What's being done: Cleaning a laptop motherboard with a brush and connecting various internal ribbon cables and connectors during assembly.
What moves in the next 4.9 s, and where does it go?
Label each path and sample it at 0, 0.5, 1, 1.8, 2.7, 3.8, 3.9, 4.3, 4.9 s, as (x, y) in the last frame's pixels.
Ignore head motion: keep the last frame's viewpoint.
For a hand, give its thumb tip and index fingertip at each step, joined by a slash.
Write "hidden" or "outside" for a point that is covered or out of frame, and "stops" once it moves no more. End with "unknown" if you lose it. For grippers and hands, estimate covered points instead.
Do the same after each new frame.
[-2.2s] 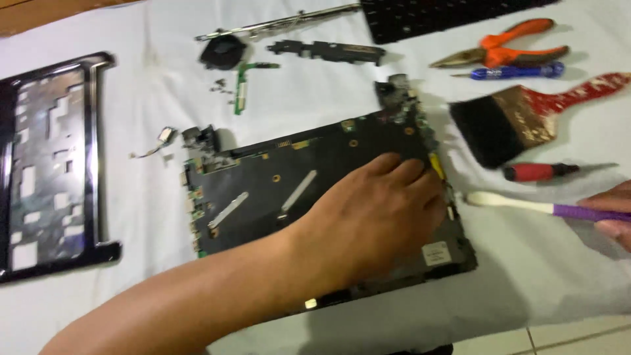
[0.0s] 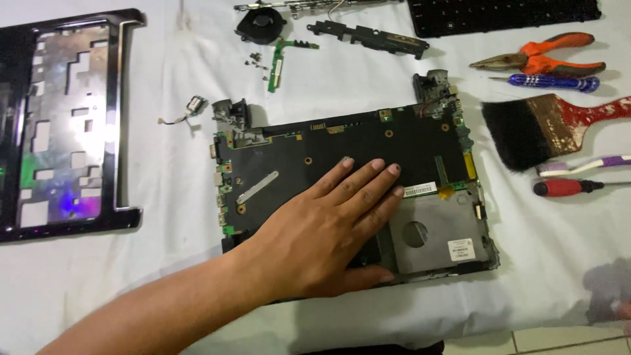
small circuit module with cable and white plugs: (195, 105) (195, 105) (195, 105) (195, 105) (195, 105) (187, 102) (184, 117) (248, 138) (361, 175)
left hand: (393, 277)/(402, 190) (347, 249)/(350, 177) (213, 139)/(212, 107) (218, 135)/(214, 103) (194, 112)/(186, 88) (171, 118)/(181, 118) (170, 110)/(182, 110) (313, 188)/(322, 180) (317, 207)/(315, 184)

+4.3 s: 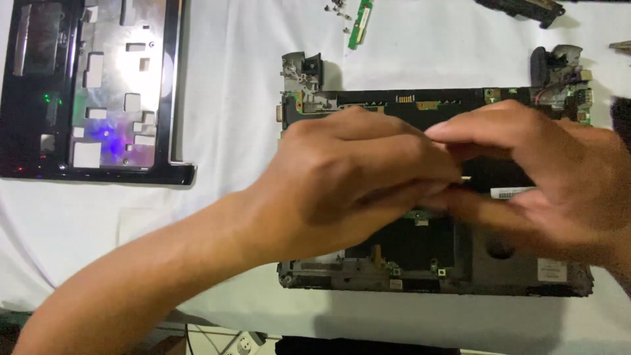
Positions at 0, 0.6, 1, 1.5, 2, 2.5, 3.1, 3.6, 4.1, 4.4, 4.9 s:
small circuit module with cable and white plugs: (334, 101) (469, 166) (472, 183) (465, 166) (479, 164) (482, 186) hidden hidden hidden hidden (432, 218)
left hand: (439, 179)/(451, 170) (399, 193)/(404, 167) (413, 193)/(407, 183) (405, 173)/(401, 166) (407, 178)/(413, 175) (414, 193)/(416, 179) (387, 217)/(392, 109) stops
right hand: (434, 207)/(436, 120) (448, 172)/(436, 155) (436, 213)/(425, 158) (473, 182)/(439, 152) (456, 186)/(444, 144) (443, 197)/(434, 185) (448, 208)/(441, 223) (437, 219)/(427, 224) (433, 230)/(415, 222) (434, 231)/(408, 218) (433, 226)/(406, 209)

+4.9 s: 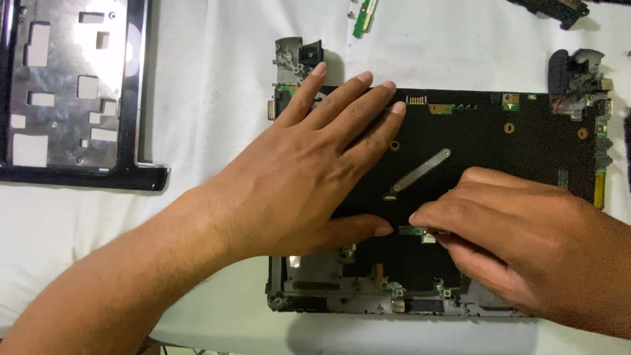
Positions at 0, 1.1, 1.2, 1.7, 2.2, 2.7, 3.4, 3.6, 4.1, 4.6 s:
small circuit module with cable and white plugs: (441, 233) hidden hidden (483, 224) hidden hidden hidden hidden hidden hidden
left hand: (391, 231)/(400, 109) (381, 286)/(364, 130) (382, 285)/(360, 132) (380, 284)/(365, 134) (391, 279)/(414, 261) (405, 286)/(426, 266) (406, 249)/(413, 246) (391, 268)/(432, 253) (399, 266)/(435, 252) (407, 270)/(431, 253)
right hand: (441, 241)/(412, 222) (435, 245)/(421, 233) (437, 251)/(421, 234) (446, 231)/(432, 237) (433, 247)/(431, 238) (439, 250)/(441, 246) (448, 260)/(453, 260) (445, 245)/(457, 250) (442, 246)/(457, 248) (446, 248)/(460, 254)

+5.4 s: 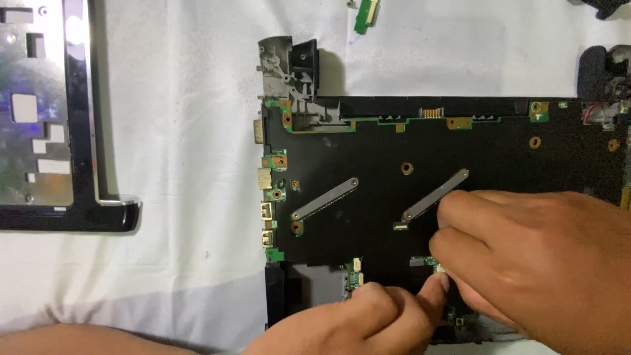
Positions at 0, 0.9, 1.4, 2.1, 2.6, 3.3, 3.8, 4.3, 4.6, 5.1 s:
small circuit module with cable and white plugs: hidden hidden hidden hidden (445, 258) (467, 345) outside outside (428, 334) (434, 294)
left hand: (434, 279)/(411, 282) (422, 287)/(420, 268) (405, 305)/(440, 276) (401, 301)/(431, 281) (442, 320)/(420, 304) (458, 347)/(421, 340) (474, 334)/(468, 322) (441, 291)/(428, 295) (429, 272)/(390, 302) (424, 302)/(385, 327)
right hand: (460, 264)/(471, 266) (441, 299)/(436, 263) (450, 278)/(441, 270) (447, 284)/(431, 265) (471, 268)/(458, 262) (465, 312)/(461, 317) (510, 330)/(476, 301) (488, 321)/(476, 300) (483, 340)/(466, 286) (464, 293)/(452, 276)

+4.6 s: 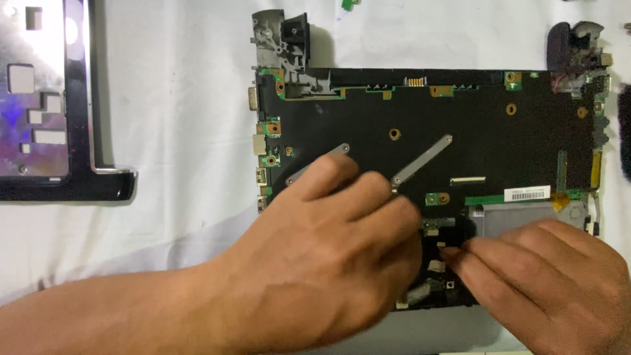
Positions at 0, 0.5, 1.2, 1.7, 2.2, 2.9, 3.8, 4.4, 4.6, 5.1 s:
small circuit module with cable and white plugs: (419, 293) (423, 258) (430, 254) (430, 258) (430, 234) (440, 200) hidden hidden hidden hidden
left hand: (417, 228)/(383, 262) (414, 258)/(379, 288) (418, 266)/(387, 278) (416, 268)/(381, 283) (402, 211)/(376, 242) (385, 178)/(348, 196) (309, 208)/(311, 120) (317, 204)/(309, 119) (318, 193)/(309, 119) (325, 191)/(308, 121)
right hand: (469, 298)/(453, 253) (450, 259)/(439, 244) (456, 245)/(447, 231) (455, 244)/(442, 233) (453, 244)/(442, 232) (492, 185)/(473, 169) (364, 224)/(347, 230) (365, 229)/(361, 242) (373, 226)/(359, 241) (366, 244)/(375, 250)

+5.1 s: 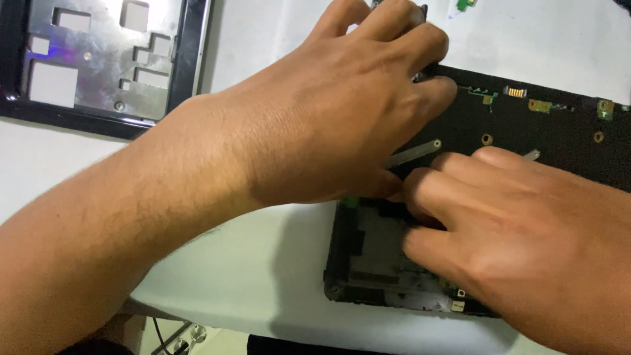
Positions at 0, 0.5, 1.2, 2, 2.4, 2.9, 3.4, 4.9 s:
left hand: (407, 186)/(410, 113) (399, 166)/(412, 114) (383, 178)/(439, 95) (381, 174)/(442, 92) (385, 180)/(438, 97) (393, 190)/(436, 107) (389, 197)/(458, 98) (543, 181)/(582, 158)
right hand: (437, 246)/(443, 254) (438, 251)/(436, 265) (451, 246)/(445, 267) (430, 259)/(420, 260) (418, 264)/(430, 270) (433, 252)/(443, 265) (476, 224)/(468, 232) (534, 146)/(509, 175)

